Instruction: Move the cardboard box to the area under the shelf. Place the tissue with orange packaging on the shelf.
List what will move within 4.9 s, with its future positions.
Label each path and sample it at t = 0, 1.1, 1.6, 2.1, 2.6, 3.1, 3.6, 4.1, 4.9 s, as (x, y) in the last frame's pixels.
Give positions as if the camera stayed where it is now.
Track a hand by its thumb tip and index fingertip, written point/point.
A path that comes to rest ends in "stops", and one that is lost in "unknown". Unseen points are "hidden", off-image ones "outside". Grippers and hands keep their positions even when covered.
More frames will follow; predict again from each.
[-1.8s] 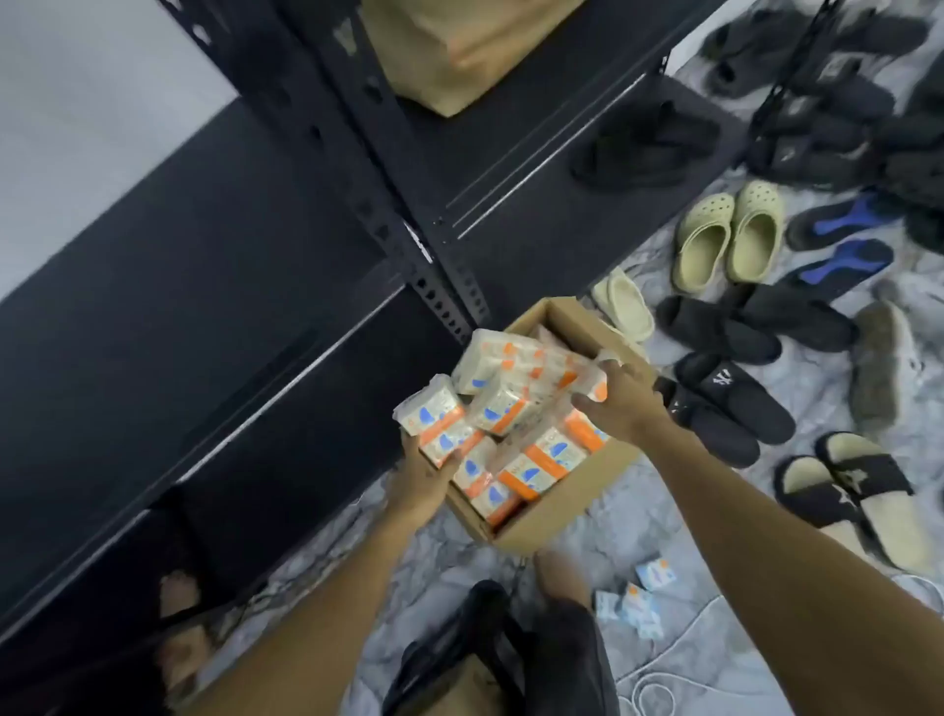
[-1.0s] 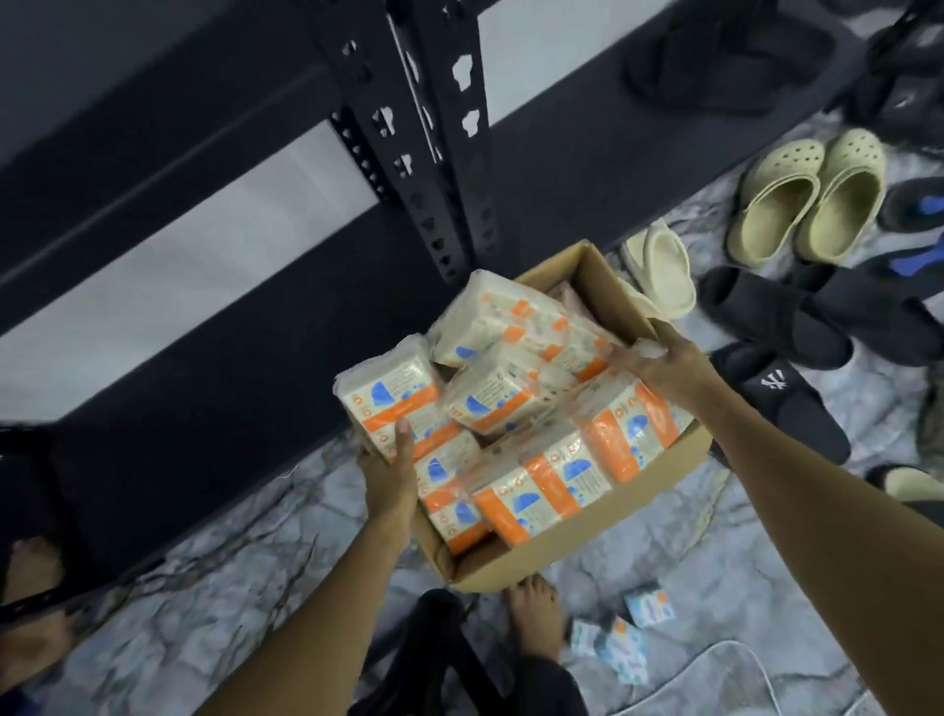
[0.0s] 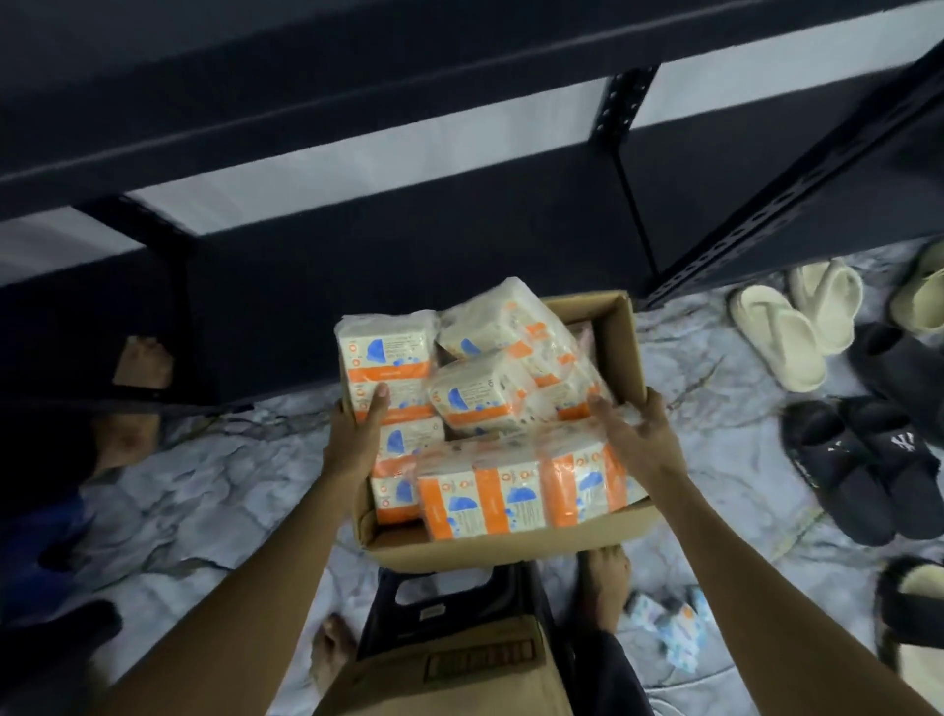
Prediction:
open cardboard box: (501, 440) (432, 456) stops
long orange and white tissue pack: (524, 481) (445, 491) (445, 491) (456, 493) (447, 500) (432, 500) (428, 443) (307, 394) outside
long orange and white tissue pack: (395, 410) (295, 458) stops
short orange and white tissue pack: (482, 394) (378, 415) (378, 415) (378, 415) (378, 415) (378, 415) (378, 415) (378, 415) hidden
long orange and white tissue pack: (524, 340) (404, 345) stops
left hand: (393, 381)/(388, 389) (350, 387)/(298, 342) (348, 389)/(298, 343) (294, 459)/(294, 446) (383, 519)/(345, 476) (379, 528)/(344, 485) (365, 495)/(334, 428) (86, 498)/(32, 374) outside
right hand: (593, 393)/(624, 392) (360, 393)/(397, 317) (359, 404)/(395, 325) (416, 430)/(434, 406) (456, 457)/(489, 444) (433, 494)/(470, 435) (461, 435)/(536, 341) (462, 482)/(620, 260) unknown

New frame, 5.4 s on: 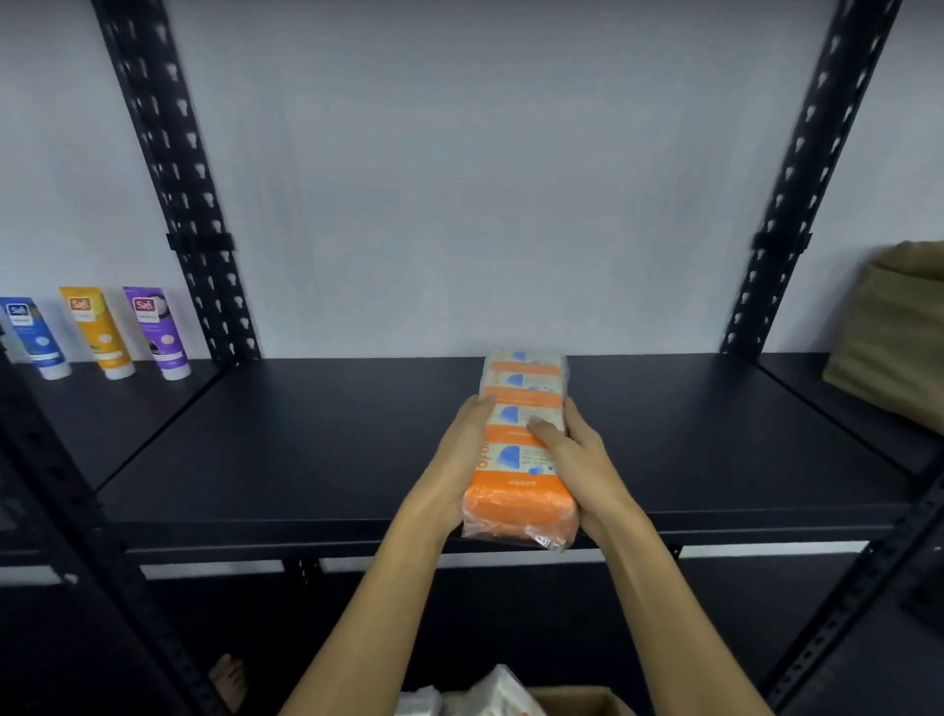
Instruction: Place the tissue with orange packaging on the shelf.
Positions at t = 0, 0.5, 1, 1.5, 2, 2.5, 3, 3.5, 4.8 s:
long orange and white tissue pack: (521, 446) (521, 440) (520, 436) (523, 435) (516, 437) (514, 431) (543, 434) (737, 414) (778, 394)
left hand: (500, 398)/(510, 406) (507, 409)/(496, 396) (494, 372)/(489, 363) (497, 376)/(482, 359) (522, 364)/(529, 351) (464, 365)/(451, 342) (446, 410)/(426, 392) (620, 412)/(590, 391) (664, 407)/(631, 380)
right hand: (527, 418)/(535, 399) (530, 415)/(525, 393) (525, 372)/(526, 357) (522, 371)/(520, 362) (495, 434)/(504, 407) (502, 418)/(509, 416) (510, 400)/(519, 373) (706, 384)/(712, 361) (738, 398)/(738, 339)

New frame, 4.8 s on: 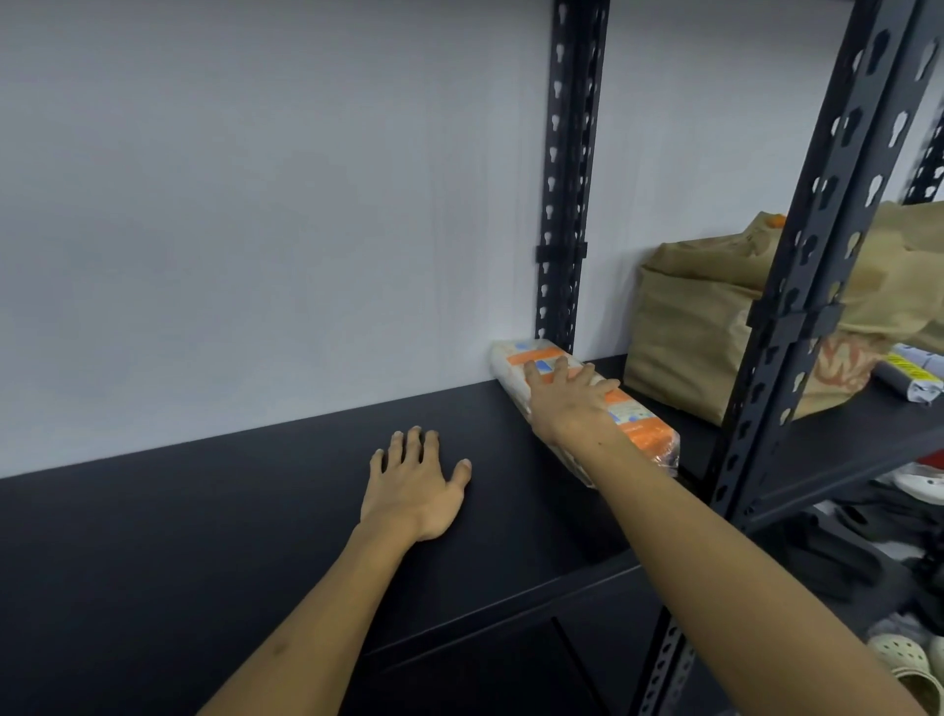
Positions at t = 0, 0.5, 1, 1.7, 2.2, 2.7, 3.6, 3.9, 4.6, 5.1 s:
left hand: (462, 458)/(431, 427) (460, 461)/(430, 432) (389, 599)/(383, 545) outside outside outside outside outside outside outside
right hand: (543, 426)/(535, 361) (494, 417)/(495, 367) (462, 555)/(466, 513) outside outside outside outside outside outside outside

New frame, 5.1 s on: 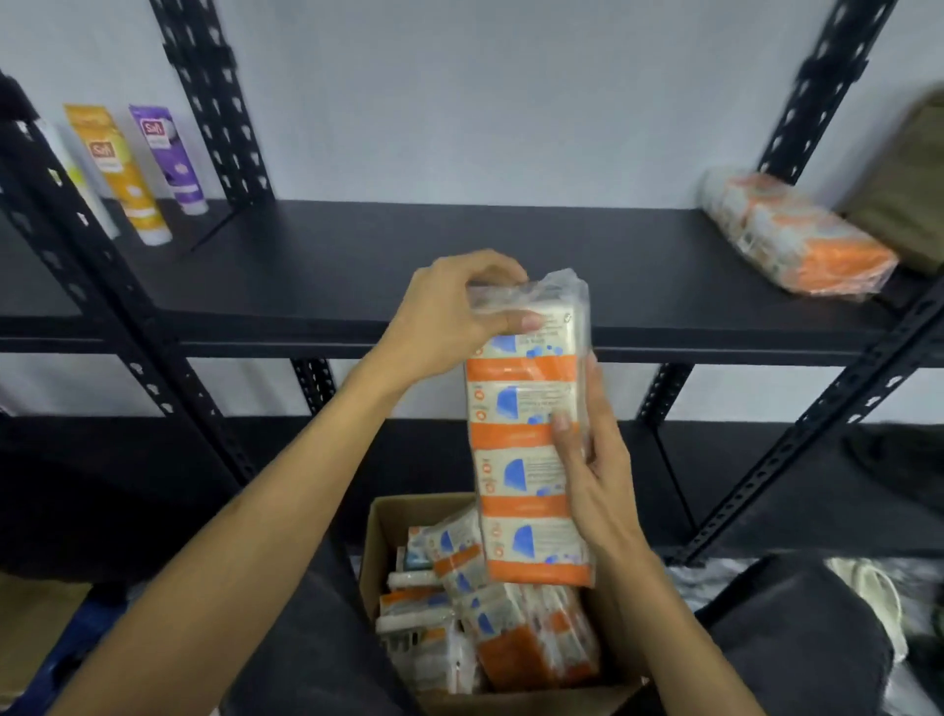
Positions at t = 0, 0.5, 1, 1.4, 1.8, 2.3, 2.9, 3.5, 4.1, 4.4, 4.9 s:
long orange and white tissue pack: (528, 431) (544, 260) (549, 269) (551, 270) (550, 273) (549, 267) (539, 262) (550, 267) (660, 294) (708, 280) (712, 280)
left hand: (535, 314)/(523, 281) (534, 212)/(528, 197) (519, 221)/(524, 230) (523, 236)/(523, 225) (524, 209)/(524, 220) (525, 216)/(508, 201) (564, 199)/(550, 188) (557, 188)/(545, 171) (629, 225)/(616, 212) (618, 213)/(599, 207) (612, 245)/(596, 234)
right hand: (561, 409)/(591, 358) (561, 216)/(551, 213) (570, 246)/(568, 246) (565, 251)/(558, 240) (569, 213)/(582, 210) (558, 210)/(550, 203) (532, 241)/(533, 228) (554, 248)/(545, 237) (618, 254)/(656, 223) (676, 264)/(711, 232) (661, 254)/(694, 212)

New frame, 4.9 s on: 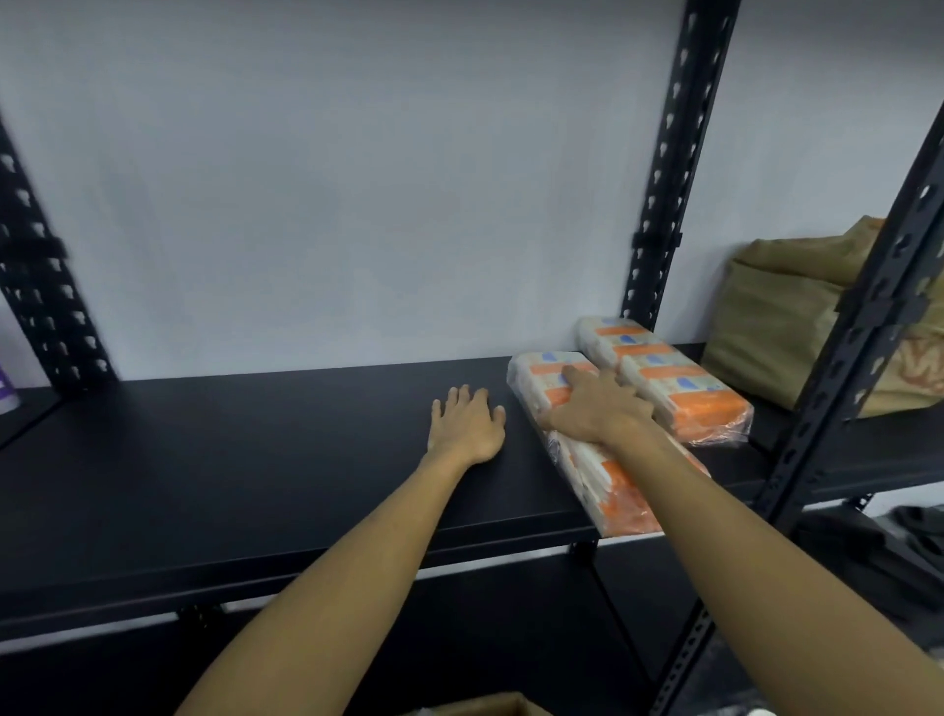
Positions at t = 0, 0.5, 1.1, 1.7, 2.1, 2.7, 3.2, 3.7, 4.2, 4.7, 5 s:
long orange and white tissue pack: (597, 440) (592, 388) (671, 350) stops
left hand: (496, 407)/(482, 391) (503, 410)/(482, 385) (503, 408)/(482, 384) (503, 408)/(483, 385) (511, 410)/(483, 386) (512, 443)/(496, 422) (482, 621)/(462, 540) outside outside outside/(311, 711) outside
right hand: (542, 421)/(568, 371) (544, 356)/(561, 319) (616, 333)/(625, 303) (587, 328)/(599, 293) (550, 420)/(553, 406) (544, 435)/(555, 422) (513, 556)/(533, 504) outside outside outside outside/(471, 715)

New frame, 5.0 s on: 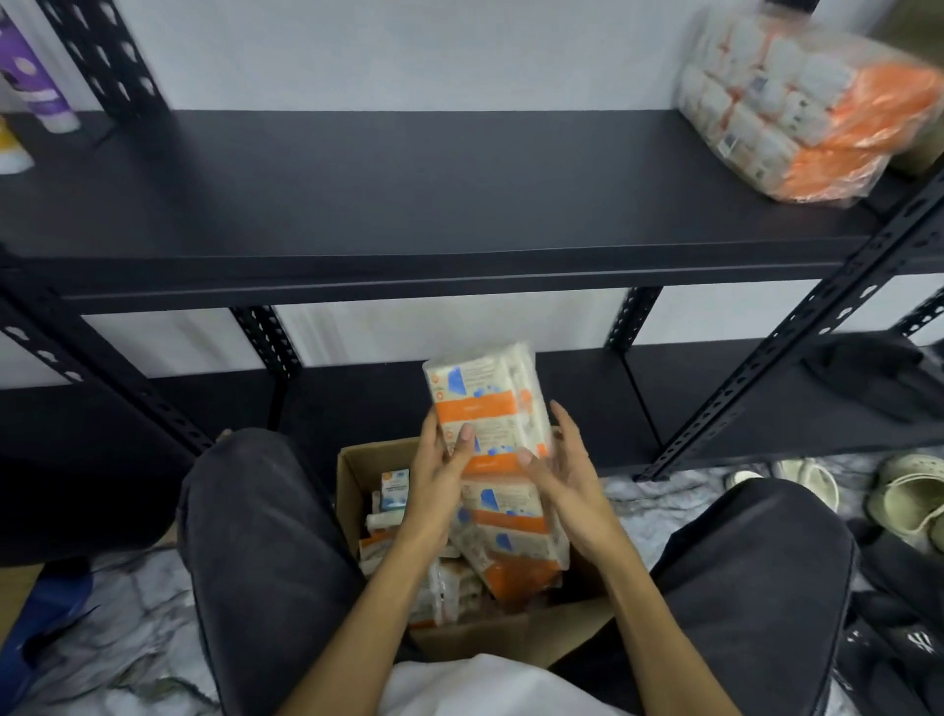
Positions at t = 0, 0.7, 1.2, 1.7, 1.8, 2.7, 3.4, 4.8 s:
long orange and white tissue pack: (497, 458) (456, 227) (476, 143) (490, 120) (486, 106) (484, 149) (492, 137) (494, 111)
left hand: (477, 431)/(465, 406) (446, 197)/(437, 163) (465, 125)/(459, 118) (461, 91)/(475, 123) (465, 96)/(481, 128) (455, 75)/(416, 80) (466, 87)/(433, 73) (435, 157)/(409, 144)
right hand: (511, 457)/(538, 407) (541, 223)/(542, 163) (513, 141)/(507, 135) (519, 108)/(530, 119) (503, 122)/(508, 112) (492, 90)/(512, 78) (494, 99)/(510, 67) (487, 158)/(493, 114)

